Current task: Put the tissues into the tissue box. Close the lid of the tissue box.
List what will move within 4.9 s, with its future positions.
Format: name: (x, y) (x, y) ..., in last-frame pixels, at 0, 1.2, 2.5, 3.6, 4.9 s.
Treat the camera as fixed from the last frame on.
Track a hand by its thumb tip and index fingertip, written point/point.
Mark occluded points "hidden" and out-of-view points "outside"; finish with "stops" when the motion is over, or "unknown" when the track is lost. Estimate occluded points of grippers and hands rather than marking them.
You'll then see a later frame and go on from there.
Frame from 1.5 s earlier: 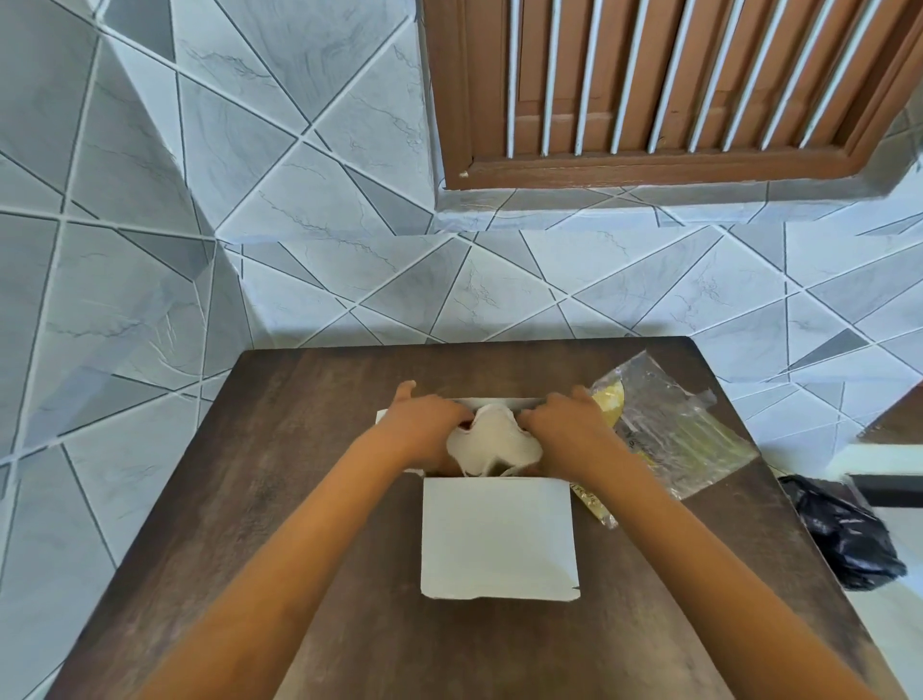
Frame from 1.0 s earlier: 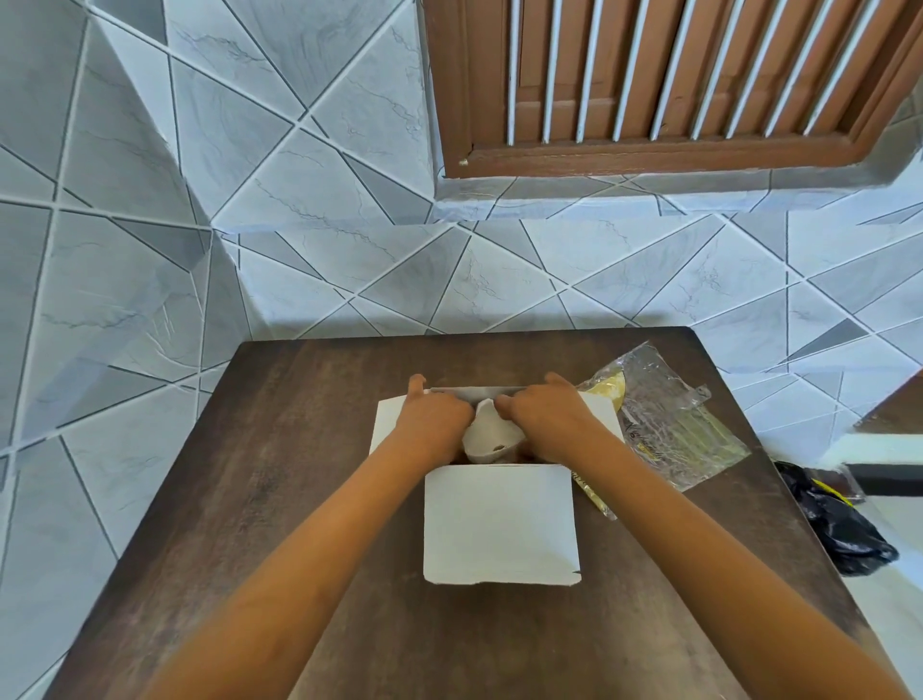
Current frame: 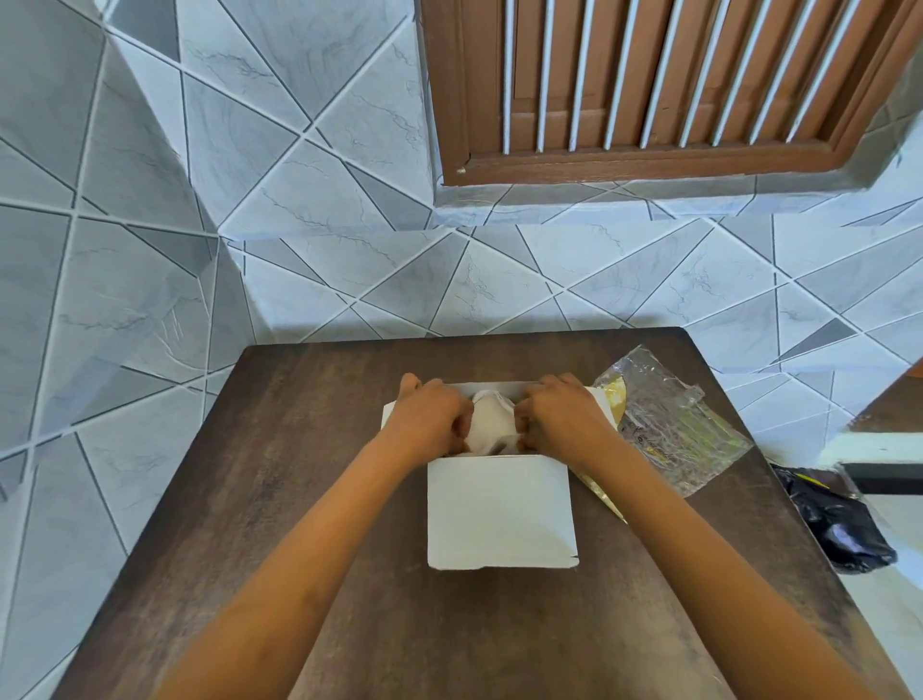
black cardboard tissue box: (498, 453) (488, 450) (423, 466) (432, 474) (455, 442)
left hand: (466, 433)/(465, 430) (439, 424)/(424, 401) (381, 475)/(362, 436) (399, 489)/(374, 446) (409, 472)/(412, 440)
right hand: (514, 428)/(515, 422) (520, 413)/(528, 391) (462, 508)/(485, 448) (504, 446)/(501, 429) (495, 468)/(516, 419)

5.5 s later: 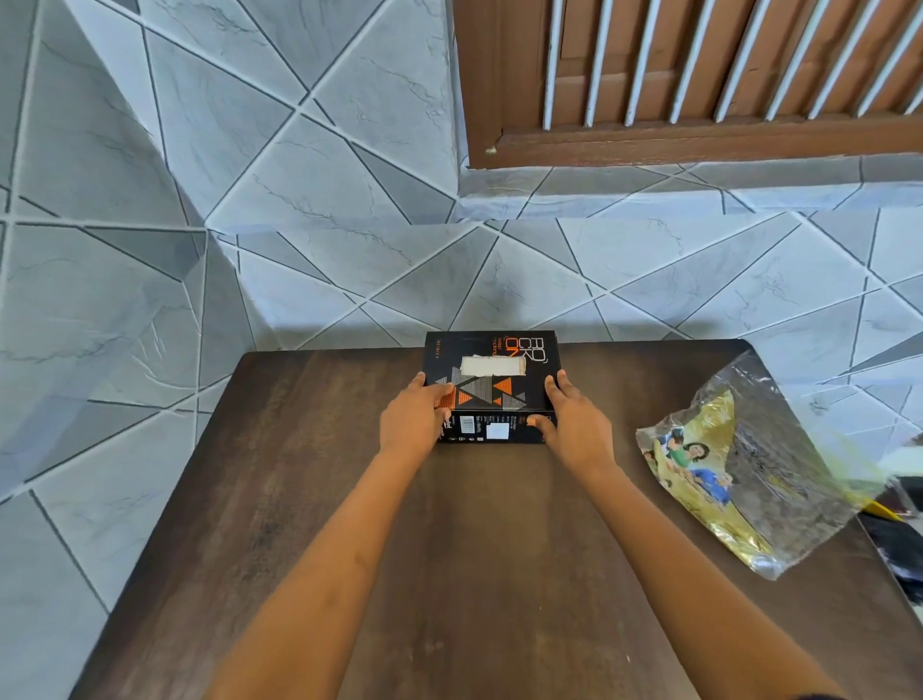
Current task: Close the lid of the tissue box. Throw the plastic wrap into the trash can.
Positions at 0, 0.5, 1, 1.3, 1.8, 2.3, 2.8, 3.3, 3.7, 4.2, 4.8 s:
clear and yellow plastic wrap: (750, 465) (750, 465) (750, 465) (750, 465) (755, 461) (732, 487) (596, 546) (607, 572) (603, 573) (583, 583) (618, 606)
left hand: (443, 407)/(448, 379) (443, 403)/(447, 365) (525, 465)/(525, 431) (646, 479)/(645, 447) (730, 488)/(685, 431) (756, 506)/(725, 478) (560, 543)/(581, 525) (567, 543)/(618, 528) (578, 557)/(603, 499) (557, 578)/(569, 558) (594, 623)/(602, 569)
right hand: (534, 413)/(550, 371) (530, 404)/(548, 357) (667, 500)/(678, 464) (781, 527)/(803, 494) (792, 516)/(827, 488) (741, 538)/(727, 501) (726, 538)/(740, 482) (630, 576)/(638, 521) (614, 611)/(575, 580) (593, 599)/(602, 541) (642, 614)/(625, 578)

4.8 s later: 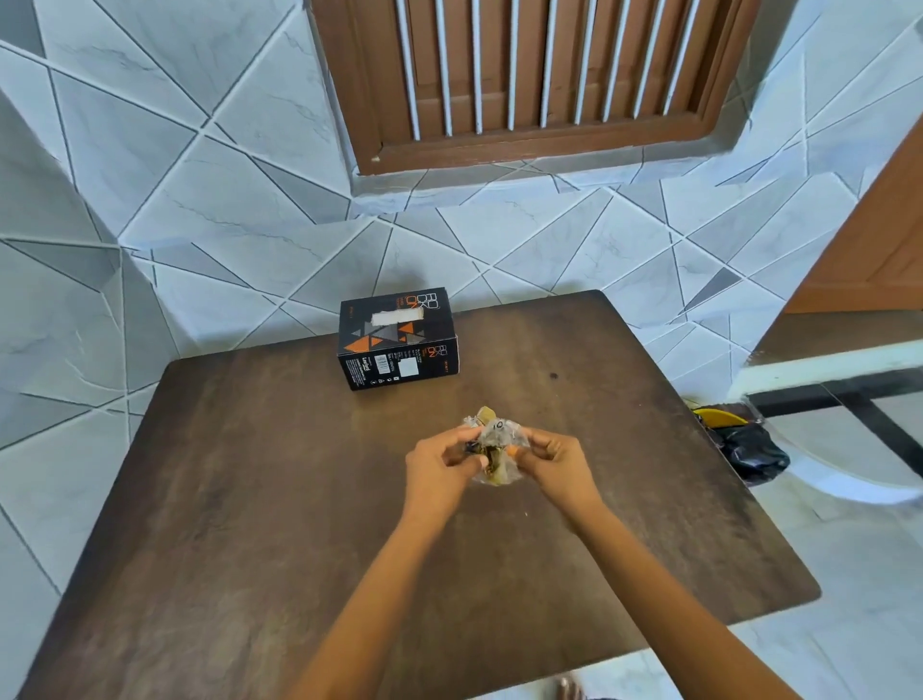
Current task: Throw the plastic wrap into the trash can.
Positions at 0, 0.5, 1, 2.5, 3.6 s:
clear and yellow plastic wrap: (495, 447) (715, 441) outside (736, 444) (700, 466)
left hand: (479, 461)/(481, 425) (698, 447)/(703, 416) outside (727, 437)/(729, 436) (702, 474)/(696, 474)
right hand: (513, 452)/(500, 433) (728, 450)/(718, 424) outside (740, 447)/(738, 449) (715, 483)/(701, 470)

